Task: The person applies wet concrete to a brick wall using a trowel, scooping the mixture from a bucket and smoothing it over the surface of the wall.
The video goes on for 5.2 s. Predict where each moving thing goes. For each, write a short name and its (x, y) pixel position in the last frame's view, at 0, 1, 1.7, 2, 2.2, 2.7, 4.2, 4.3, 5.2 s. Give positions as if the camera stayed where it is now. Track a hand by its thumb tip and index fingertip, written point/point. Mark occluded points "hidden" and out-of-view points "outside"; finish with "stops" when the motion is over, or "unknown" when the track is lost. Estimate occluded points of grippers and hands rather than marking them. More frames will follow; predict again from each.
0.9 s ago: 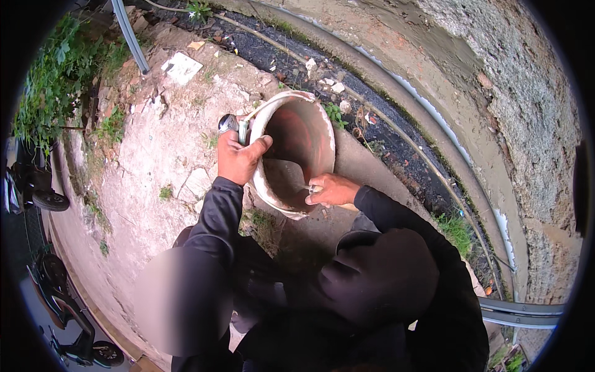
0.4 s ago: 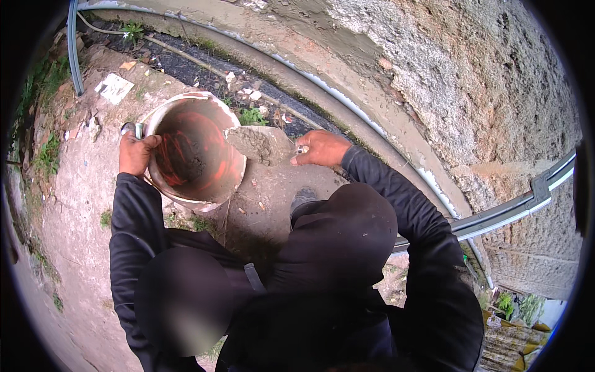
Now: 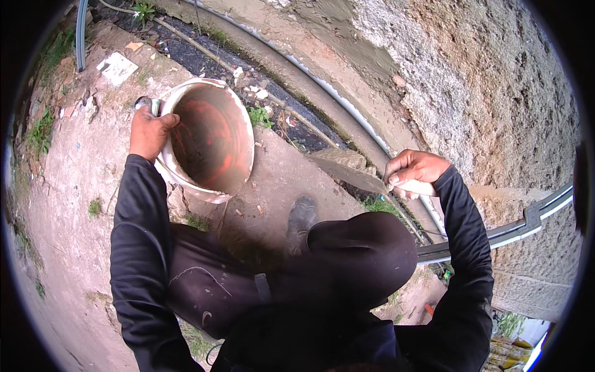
white mortar bucket: (206, 139) (204, 137) (205, 138) (205, 140) (204, 138) (200, 143) (218, 145) (218, 142) (214, 145)
masonry trowel with wooden handle: (358, 171) (412, 110) (397, 97) (421, 103) (395, 102) (414, 93) (221, 172) (226, 169) (422, 82)
left hand: (173, 115)/(168, 112) (172, 110)/(168, 108) (178, 112)/(172, 109) (180, 112)/(175, 108) (182, 111)/(177, 106) (170, 117)/(168, 110) (195, 129)/(191, 125) (196, 126)/(192, 122) (197, 118)/(190, 115)
right hand: (393, 173)/(393, 176) (420, 121)/(425, 127) (403, 109)/(408, 116) (428, 120)/(433, 123) (405, 120)/(411, 120) (420, 117)/(423, 123) (256, 188)/(253, 185) (262, 183)/(258, 180) (436, 112)/(438, 111)

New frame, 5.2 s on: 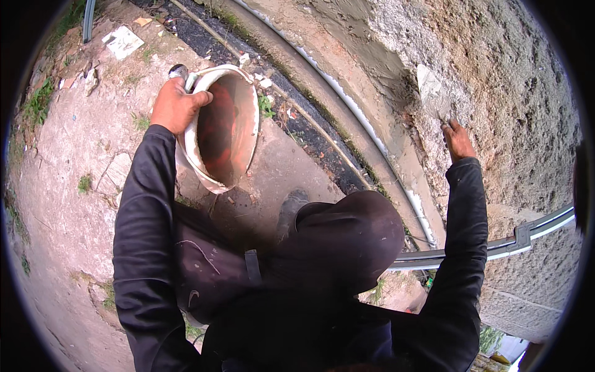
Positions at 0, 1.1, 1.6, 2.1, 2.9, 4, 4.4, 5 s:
white mortar bucket: (220, 127) (218, 122) (210, 115) (226, 116) (182, 116) (179, 107) (214, 100) (204, 110)
masonry trowel with wooden handle: (434, 97) (415, 81) (445, 64) (305, 25) (403, 172) (319, 146) (222, 88) (204, 126)
left hand: (207, 98)/(200, 93) (208, 90)/(199, 88) (181, 85)/(178, 82) (192, 89)/(190, 82) (146, 87)/(139, 85) (142, 121)/(145, 118) (195, 69)/(188, 77) (172, 88)/(171, 89)
right hand: (443, 128)/(445, 128) (426, 106)/(432, 102) (423, 100)/(425, 96) (313, 46)/(316, 47) (396, 189)/(393, 192) (315, 159)/(319, 141) (247, 111)/(241, 93) (239, 136)/(233, 125)

